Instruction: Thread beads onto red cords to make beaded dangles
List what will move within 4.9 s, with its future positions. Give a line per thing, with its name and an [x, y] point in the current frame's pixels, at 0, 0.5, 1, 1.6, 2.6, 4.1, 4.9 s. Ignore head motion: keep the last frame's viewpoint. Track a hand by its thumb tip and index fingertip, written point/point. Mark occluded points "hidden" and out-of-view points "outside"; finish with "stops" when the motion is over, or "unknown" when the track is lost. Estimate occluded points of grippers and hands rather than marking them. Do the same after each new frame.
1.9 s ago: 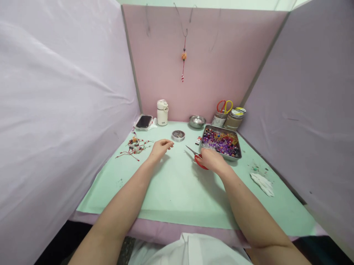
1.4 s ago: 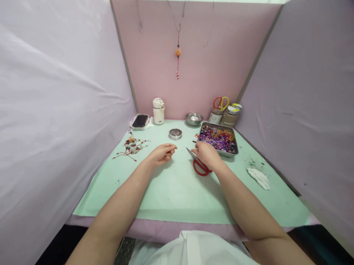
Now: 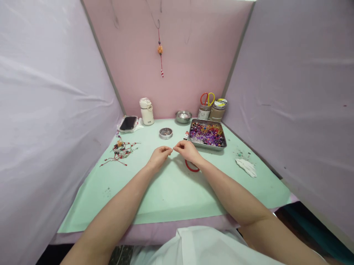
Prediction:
right hand: [174, 148]/[175, 150] [200, 134]/[197, 135] [199, 137]/[197, 138] [174, 149]/[174, 148] stops

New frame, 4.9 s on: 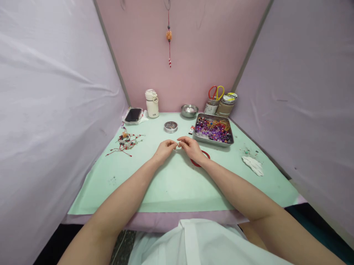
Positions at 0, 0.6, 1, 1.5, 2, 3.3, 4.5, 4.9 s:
right hand: [181, 142]/[177, 141] [182, 141]/[179, 137] [188, 135]/[185, 131] [208, 135]/[206, 135] [208, 138]/[206, 139] [181, 141]/[182, 138] [180, 142]/[179, 140] [180, 142]/[179, 141]

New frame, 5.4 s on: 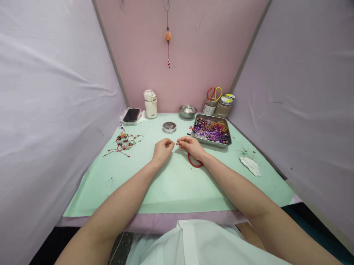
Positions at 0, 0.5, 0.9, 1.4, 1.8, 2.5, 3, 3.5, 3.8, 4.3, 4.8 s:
small dark bead: hidden hidden hidden hidden hidden hidden hidden hidden hidden [194, 131] [180, 142]
right hand: [178, 142]/[177, 141] [178, 143]/[177, 141] [178, 143]/[177, 141] [177, 143]/[176, 144] [178, 142]/[175, 143] [178, 141]/[175, 144] [200, 128]/[198, 128] [204, 137]/[202, 138] [204, 137]/[203, 138] [196, 133]/[194, 133] [181, 140]/[181, 139]

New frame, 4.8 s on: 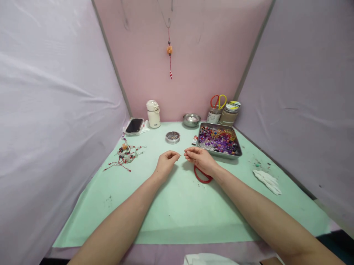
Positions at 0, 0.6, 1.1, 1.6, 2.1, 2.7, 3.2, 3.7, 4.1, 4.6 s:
right hand: [187, 153]/[186, 151] [187, 154]/[187, 152] [187, 156]/[187, 153] [186, 156]/[187, 153] [185, 157]/[186, 155] [186, 155]/[184, 156] [186, 155]/[184, 157] [213, 143]/[211, 144] [212, 146]/[210, 146] [212, 148]/[211, 148]

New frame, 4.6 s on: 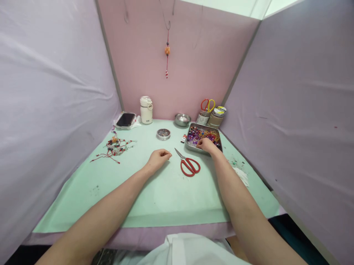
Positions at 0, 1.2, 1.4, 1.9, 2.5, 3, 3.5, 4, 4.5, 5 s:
thin beading thread: [171, 155] [170, 150] [170, 151] [170, 151] [170, 151] [171, 152] [170, 151] [160, 156] [165, 150] [171, 148]
left hand: [172, 154]/[171, 156] [169, 151]/[169, 153] [169, 151]/[170, 153] [169, 152]/[170, 153] [168, 152]/[170, 154] [169, 153]/[171, 155] [170, 151]/[170, 152] [163, 144]/[161, 145] [163, 144]/[161, 144] [167, 146]/[165, 147]
right hand: [198, 147]/[197, 147] [175, 150]/[175, 149] [175, 151]/[175, 149] [175, 152]/[174, 150] [174, 153]/[174, 151] [173, 153]/[173, 152] [177, 148]/[174, 144] [165, 165]/[160, 159] [171, 152]/[171, 152] [178, 145]/[177, 145]

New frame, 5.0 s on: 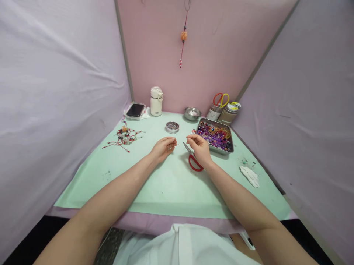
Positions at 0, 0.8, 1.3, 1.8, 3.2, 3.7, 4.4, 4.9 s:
left hand: [176, 139]/[174, 139] [178, 139]/[176, 140] [180, 141]/[178, 142] [180, 141]/[179, 143] [182, 145]/[181, 146] [182, 146]/[182, 147] [182, 143]/[182, 145] [176, 137]/[176, 140]
right hand: [188, 139]/[187, 138] [186, 141]/[184, 142] [187, 142]/[187, 145] [187, 143]/[186, 146] [185, 144]/[184, 146] [183, 145]/[183, 145] [185, 143]/[183, 145] [188, 140]/[186, 142]

